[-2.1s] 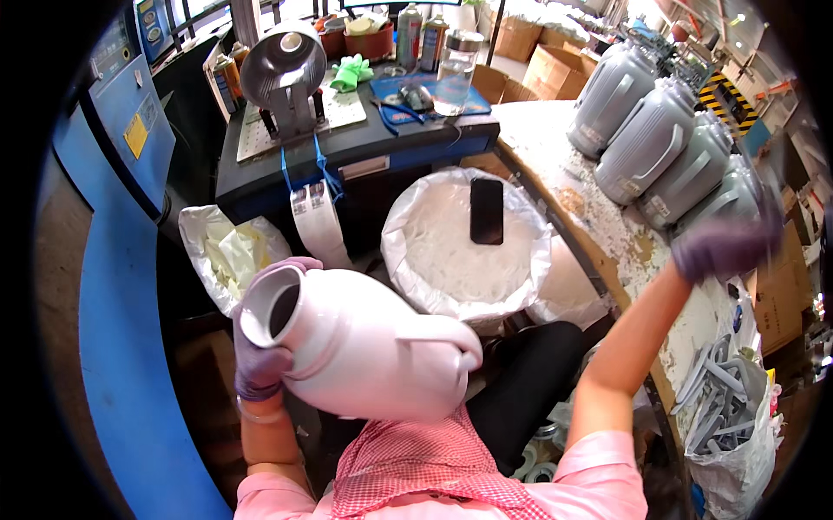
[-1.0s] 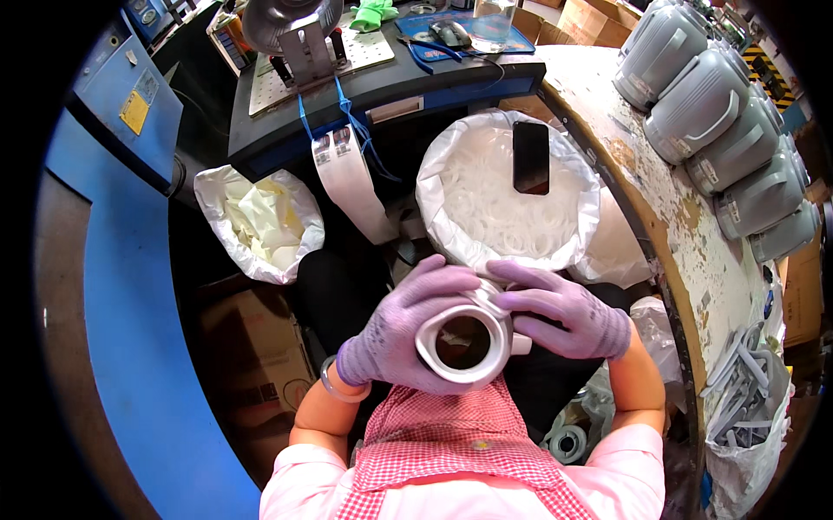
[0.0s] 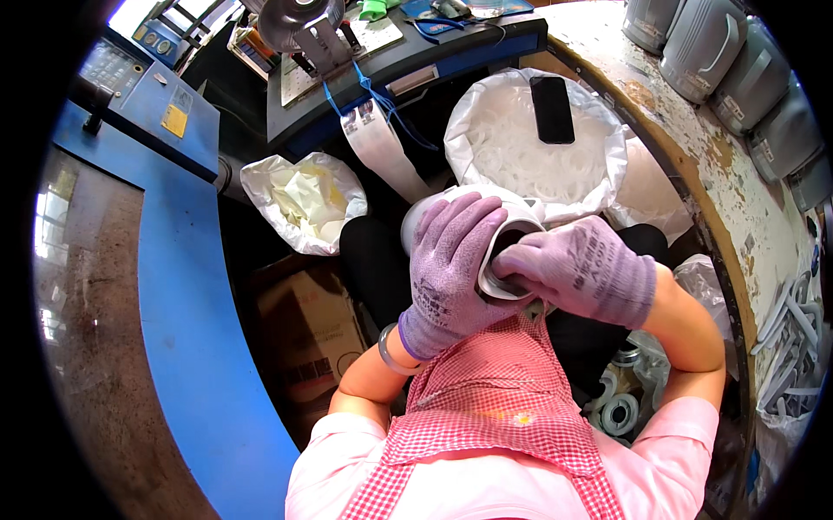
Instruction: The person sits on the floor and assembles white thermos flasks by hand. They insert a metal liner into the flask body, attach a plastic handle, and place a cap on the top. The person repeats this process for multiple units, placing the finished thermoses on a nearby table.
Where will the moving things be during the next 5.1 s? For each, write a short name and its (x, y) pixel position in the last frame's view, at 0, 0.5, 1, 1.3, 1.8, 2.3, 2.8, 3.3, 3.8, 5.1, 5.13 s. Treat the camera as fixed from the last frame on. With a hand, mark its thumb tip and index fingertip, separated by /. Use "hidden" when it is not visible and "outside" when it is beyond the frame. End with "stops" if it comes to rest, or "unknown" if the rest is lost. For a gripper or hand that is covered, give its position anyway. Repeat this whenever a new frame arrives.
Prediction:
light grey thermos body: (484, 237) (498, 176) (473, 199) (477, 203) (477, 200) (473, 196) (471, 203) (469, 201) (480, 205) outside outside
light grey thermos body: (299, 18) (299, 18) (299, 18) (299, 18) (299, 18) (299, 18) (299, 18) (299, 18) (299, 18) (210, 55) (203, 71)
printed sticker label: hidden hidden hidden hidden hidden (514, 123) (490, 123) (489, 122) (515, 133) hidden hidden
left hand: (526, 280)/(504, 212) (452, 301)/(374, 229) (479, 293)/(427, 255) (482, 298)/(434, 258) (479, 297)/(435, 257) (471, 294)/(416, 255) (470, 299)/(416, 261) (471, 295)/(416, 257) (469, 300)/(419, 259) (245, 91)/(243, 86) (248, 111)/(245, 106)
right hand: (525, 285)/(508, 271) (625, 123)/(600, 111) (386, 141)/(363, 122) (401, 169)/(387, 157) (394, 179)/(394, 175) (542, 121)/(544, 127) (516, 120)/(518, 129) (511, 120)/(515, 128) (528, 119)/(532, 109) outside outside

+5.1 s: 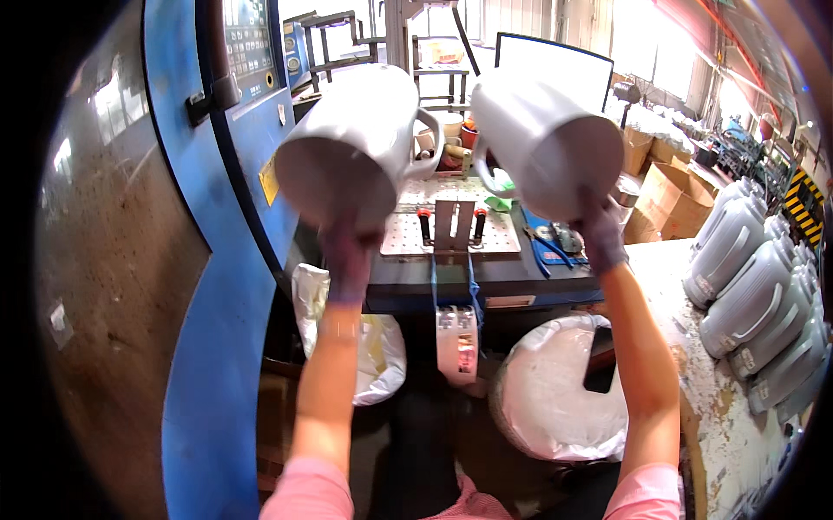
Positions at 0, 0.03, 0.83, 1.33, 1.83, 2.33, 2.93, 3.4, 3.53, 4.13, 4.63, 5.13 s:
light grey thermos body: (544, 140) (529, 136) (483, 186) stops
light grey thermos body: (349, 146) (335, 160) (486, 433) outside (558, 519) outside outside outside outside outside outside outside
grey U-shaped carry handle: hidden hidden hidden hidden hidden hidden (749, 496) hidden (757, 404) (551, 476) (590, 427) (603, 460)
left hand: (362, 217)/(360, 206) (356, 243)/(352, 230) (364, 487)/(388, 434) (480, 481)/(504, 412) (513, 518)/(523, 436) outside/(510, 466) outside/(495, 468) outside/(507, 466) outside/(556, 490) outside outside outside/(532, 508)
right hand: (586, 188)/(575, 191) (568, 179)/(559, 182) (539, 442)/(525, 380) (719, 496)/(732, 485) unknown

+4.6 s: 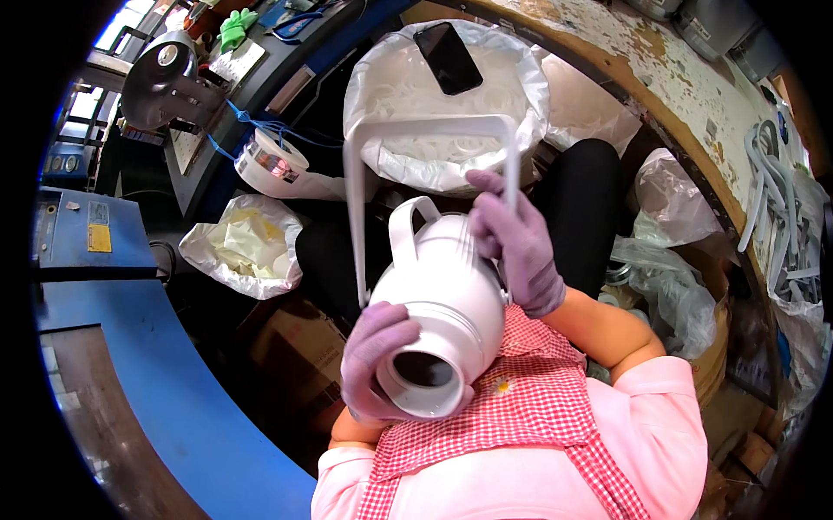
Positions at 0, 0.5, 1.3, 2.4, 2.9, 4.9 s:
light grey thermos body: (440, 312) (445, 336) (512, 250) (495, 242) (511, 260) (785, 93)
grey U-shaped carry handle: (432, 126) (485, 152) (307, 381) (343, 329) (311, 306) hidden
round chrome-banded thermos base: hidden hidden hidden (659, 263) (681, 263) (740, 120)
left hand: (470, 386)/(354, 340) (443, 296)/(452, 264) (436, 324)/(365, 247) (327, 255)/(349, 232) (351, 257)/(346, 228) (315, 203)/(308, 154)
right hand: (479, 200)/(466, 180) (588, 198)/(546, 217) (454, 416)/(428, 384) (689, 288)/(683, 269) (672, 268)/(662, 227) (771, 117)/(777, 118)

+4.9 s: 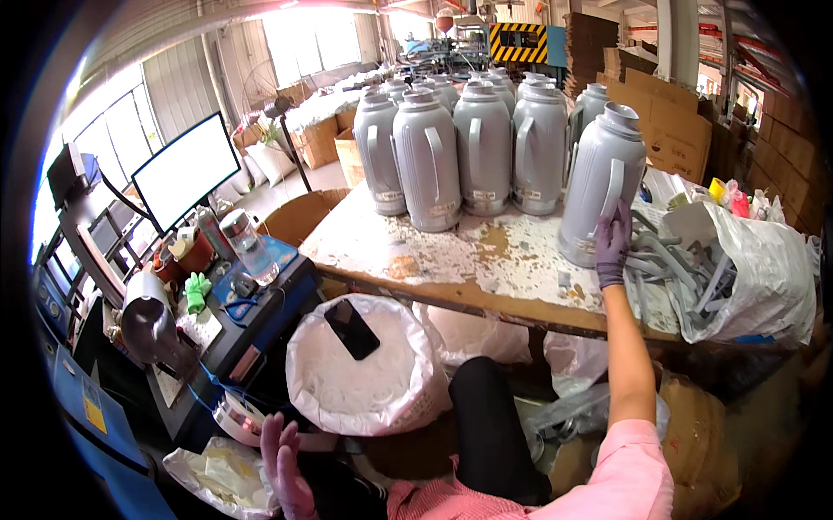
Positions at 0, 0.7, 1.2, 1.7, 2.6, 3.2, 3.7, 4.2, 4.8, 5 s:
light grey thermos body: (603, 186) (586, 150) stops
round chrome-banded thermos base: (582, 250) (579, 202) (583, 197) stops
left hand: (277, 450)/(267, 418) (258, 451)/(258, 438) (262, 456)/(292, 442) (252, 476)/(268, 447) (250, 479)/(267, 450) outside/(235, 501) outside outside outside outside
right hand: (606, 217)/(613, 210) (573, 179)/(595, 169) (489, 404)/(471, 382) (383, 359)/(385, 334) (386, 352)/(395, 320) (405, 347)/(413, 317) (415, 345)/(419, 319) (419, 335)/(420, 311) unknown

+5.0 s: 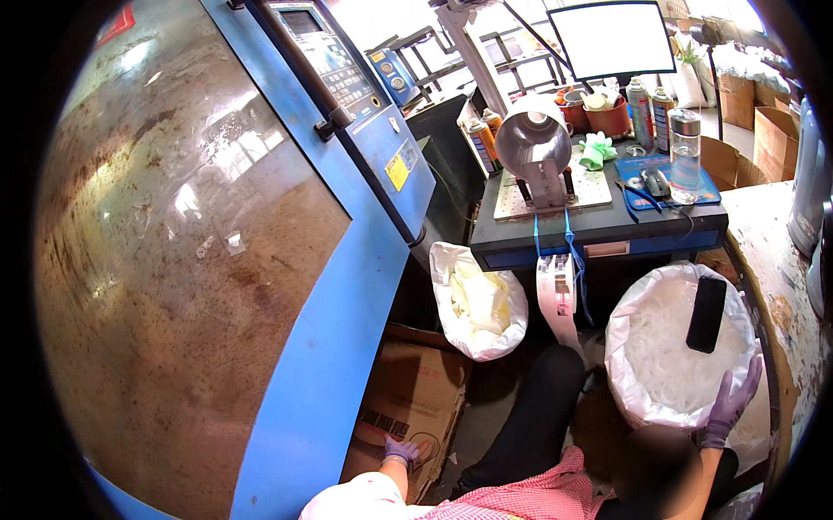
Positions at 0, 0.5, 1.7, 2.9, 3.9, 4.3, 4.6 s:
light grey thermos body: hidden hidden (373, 503) (533, 385) (583, 459) (613, 478) (593, 429)
left hand: (380, 436)/(404, 437) (416, 469)/(410, 450) (412, 483)/(405, 463) (484, 481)/(476, 474) (600, 515)/(678, 450) outside/(675, 466) (542, 478)/(574, 391)
right hand: (733, 375)/(756, 357) (735, 375)/(759, 359) (748, 368)/(766, 354) (548, 450)/(556, 428) (617, 504)/(636, 495) unknown

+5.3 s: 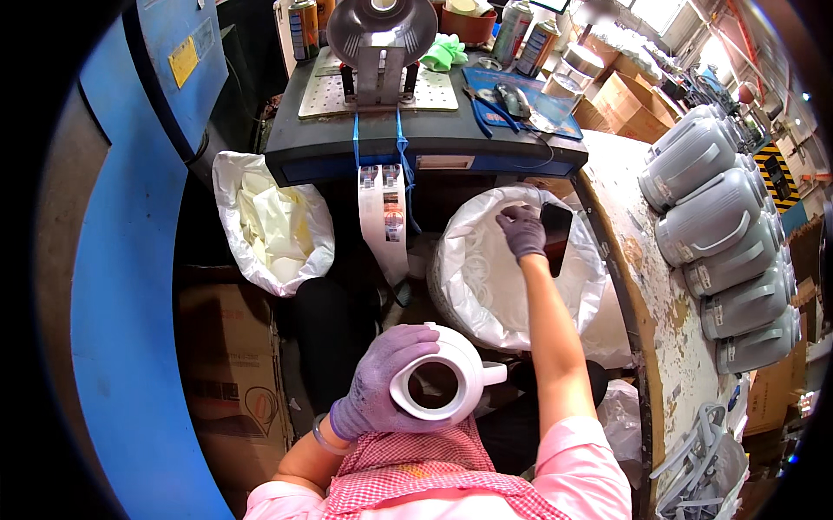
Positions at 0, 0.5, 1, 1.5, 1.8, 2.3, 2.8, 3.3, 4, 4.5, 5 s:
light grey thermos body: (440, 372) (441, 367) (442, 329) (434, 316) (429, 306) (493, 286) (477, 313) (456, 314) (400, 313) (408, 310) (401, 306)
white sealing ring: hidden (502, 362) (552, 387) (481, 401) (472, 400) hidden hidden hidden hidden hidden hidden
printed sticker label: hidden hidden hidden hidden hidden hidden hidden (501, 307) (507, 255) (518, 268) hidden
left hand: (452, 411)/(440, 344) (470, 423)/(487, 375) (485, 413)/(486, 359) (503, 418)/(509, 373) (490, 425)/(471, 370) (416, 399)/(389, 337) (425, 396)/(397, 352) (420, 393)/(390, 352) (410, 395)/(373, 346) (409, 393)/(378, 346) (280, 330)/(289, 291)
right hand: (498, 218)/(506, 216) (515, 349)/(510, 331) (535, 418)/(539, 391) (492, 416)/(488, 402) (521, 465)/(516, 434) (591, 271)/(597, 246) (391, 195)/(388, 180) (513, 310)/(513, 302) (535, 265)/(529, 270) (519, 252)/(525, 246) (579, 323)/(576, 303)

